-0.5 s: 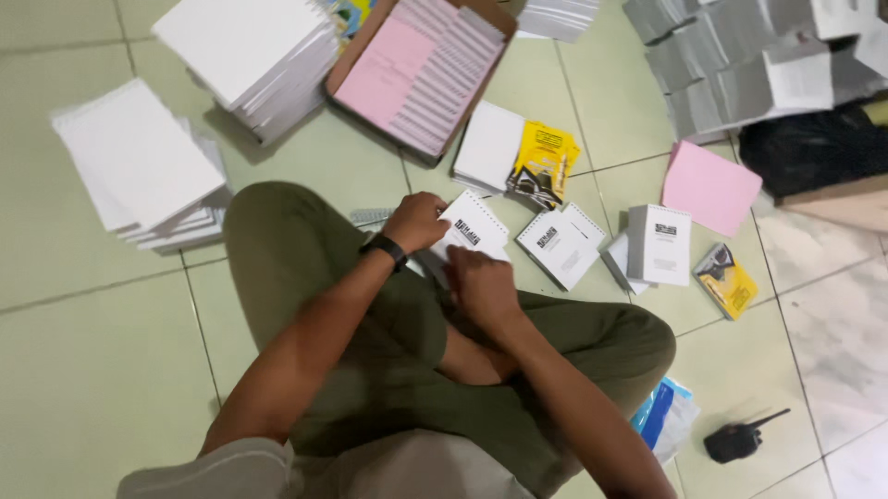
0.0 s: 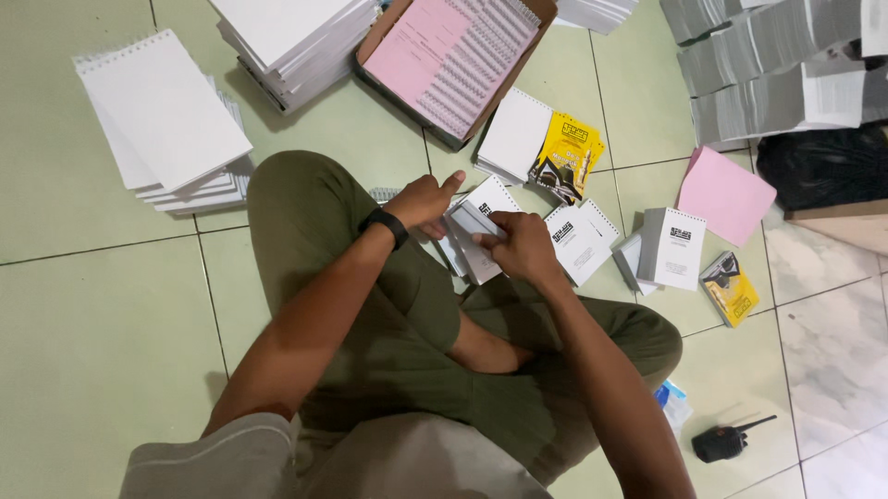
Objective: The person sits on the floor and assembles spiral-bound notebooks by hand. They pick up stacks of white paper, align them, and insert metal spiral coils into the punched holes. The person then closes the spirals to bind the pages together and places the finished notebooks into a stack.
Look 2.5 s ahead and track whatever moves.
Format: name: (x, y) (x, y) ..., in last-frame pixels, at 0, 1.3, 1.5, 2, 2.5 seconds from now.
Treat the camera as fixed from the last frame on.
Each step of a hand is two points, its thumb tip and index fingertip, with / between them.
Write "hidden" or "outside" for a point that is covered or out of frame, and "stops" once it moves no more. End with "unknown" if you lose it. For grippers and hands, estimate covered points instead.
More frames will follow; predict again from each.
left hand: (461, 170)/(438, 200) (459, 182)/(445, 216) (456, 181)/(445, 211) (449, 187)/(442, 203) (456, 186)/(444, 208)

